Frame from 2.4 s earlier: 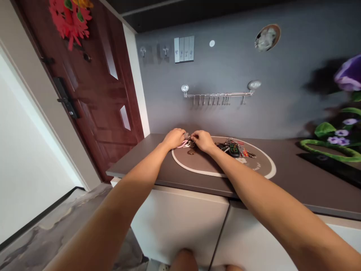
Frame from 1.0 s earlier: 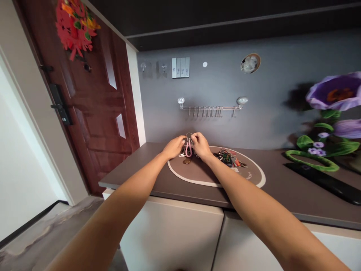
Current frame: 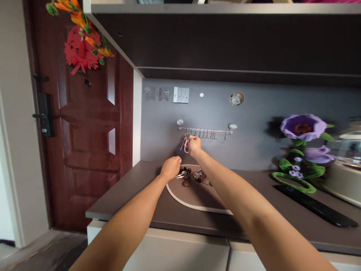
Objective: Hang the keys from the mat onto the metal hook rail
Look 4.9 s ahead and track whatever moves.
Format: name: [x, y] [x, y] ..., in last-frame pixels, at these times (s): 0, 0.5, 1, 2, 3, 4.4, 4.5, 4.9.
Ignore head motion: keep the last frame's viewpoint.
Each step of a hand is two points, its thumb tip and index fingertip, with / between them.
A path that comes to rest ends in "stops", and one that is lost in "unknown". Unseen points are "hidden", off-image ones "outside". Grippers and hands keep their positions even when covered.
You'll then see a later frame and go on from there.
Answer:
small silver key bunch: [180, 175] [180, 175] [180, 175] [184, 175] [183, 172] [184, 164] [184, 165] [187, 167]
left hand: [180, 160]/[181, 163] [179, 160]/[180, 163] [179, 162]/[180, 164] [183, 173]/[183, 174] [183, 166]/[183, 167] [183, 159]/[182, 161] [181, 159]/[181, 161] [184, 163]/[184, 166]
right hand: [190, 136]/[189, 137] [188, 139]/[187, 141] [188, 143]/[187, 140] [188, 169]/[185, 168] [188, 168]/[184, 168] [187, 163]/[185, 164] [187, 162]/[185, 163] [189, 160]/[188, 162]

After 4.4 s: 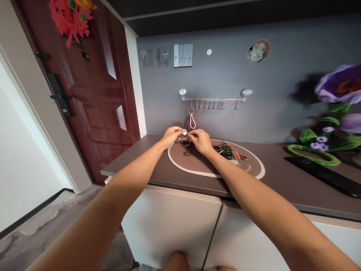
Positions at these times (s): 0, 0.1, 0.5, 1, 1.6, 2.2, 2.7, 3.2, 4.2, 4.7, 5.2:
small silver key bunch: [186, 135] [186, 136] [188, 137] [191, 136] [197, 117] stops
left hand: [185, 131]/[185, 132] [184, 131]/[184, 133] [187, 135]/[187, 138] [187, 137]/[188, 139] [185, 136]/[187, 139] [186, 136]/[187, 139] [185, 136]/[186, 140] [184, 136]/[186, 138] [192, 146]/[193, 142] [190, 143]/[192, 143] [188, 138]/[190, 142]
right hand: [190, 135]/[188, 136] [190, 134]/[188, 135] [192, 132]/[191, 134] [194, 130]/[194, 133] [200, 110]/[200, 113] unknown

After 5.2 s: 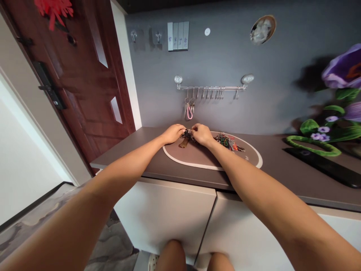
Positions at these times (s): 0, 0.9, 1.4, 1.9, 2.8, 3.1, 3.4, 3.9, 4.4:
black-headed key on ring: [187, 133] [185, 127] [185, 127] [184, 127] [187, 124] [190, 123] [193, 117] [198, 102] [200, 105]
left hand: [185, 130]/[186, 134] [185, 123]/[186, 126] [184, 123]/[186, 125] [182, 122]/[183, 126] [184, 125]/[184, 131] stops
right hand: [192, 131]/[191, 130] [186, 128]/[188, 127] [187, 127]/[187, 127] [188, 125]/[186, 125] [192, 121]/[191, 123] [194, 120]/[192, 123] [198, 113]/[195, 116] [202, 96]/[199, 99] [202, 99]/[200, 101]

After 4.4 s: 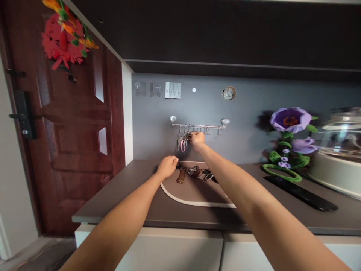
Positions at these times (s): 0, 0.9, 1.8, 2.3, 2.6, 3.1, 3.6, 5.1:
black-headed key on ring: hidden hidden [179, 165] [178, 165] [178, 166] [178, 162] [177, 163] [190, 148]
left hand: [177, 159]/[177, 164] [175, 160]/[176, 162] [177, 168]/[176, 166] [176, 169]/[175, 166] [175, 167]/[176, 164] [177, 163]/[177, 159] [178, 159]/[175, 156] [184, 165]/[185, 168]
right hand: [191, 134]/[189, 135] [191, 145]/[189, 144] [184, 163]/[182, 162] [183, 164]/[181, 162] [182, 164]/[181, 162] [181, 164]/[179, 162] [180, 161]/[179, 161] [194, 143]/[193, 145]

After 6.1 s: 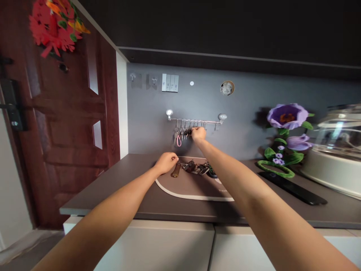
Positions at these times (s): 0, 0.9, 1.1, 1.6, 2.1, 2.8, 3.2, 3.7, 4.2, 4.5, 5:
keys with brown fob: [177, 170] [177, 170] [177, 170] [177, 170] [177, 170] [174, 167] [172, 166] [175, 158] [178, 161] [176, 162] [178, 161]
right hand: [192, 129]/[191, 131] [193, 133]/[190, 133] [193, 134]/[190, 134] [191, 138]/[190, 135] [193, 152]/[190, 149] [191, 156]/[187, 153] [190, 156]/[187, 154] [188, 155]/[185, 152] [184, 153]/[183, 151] [185, 153]/[183, 154] [188, 149]/[186, 151]

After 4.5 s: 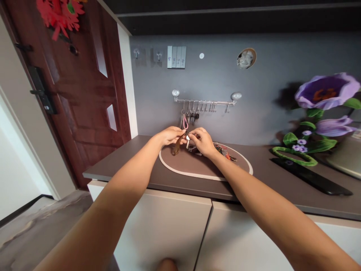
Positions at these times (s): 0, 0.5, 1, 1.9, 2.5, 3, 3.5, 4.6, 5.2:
keys with brown fob: [180, 143] [182, 142] [187, 139] [200, 122] [201, 121] [199, 122] stops
left hand: [187, 131]/[186, 135] [192, 132]/[189, 136] [192, 129]/[191, 131] [188, 127]/[188, 129] [188, 128]/[187, 130] [187, 130]/[187, 131] [189, 133]/[187, 134] [186, 150]/[190, 149] [184, 147]/[185, 146]
right hand: [190, 134]/[189, 136] [193, 131]/[192, 133] [194, 129]/[194, 132] [206, 111]/[207, 114] [207, 107]/[205, 110] [204, 114]/[204, 115] [204, 119]/[204, 116] [199, 141]/[195, 139] [197, 141]/[193, 140]

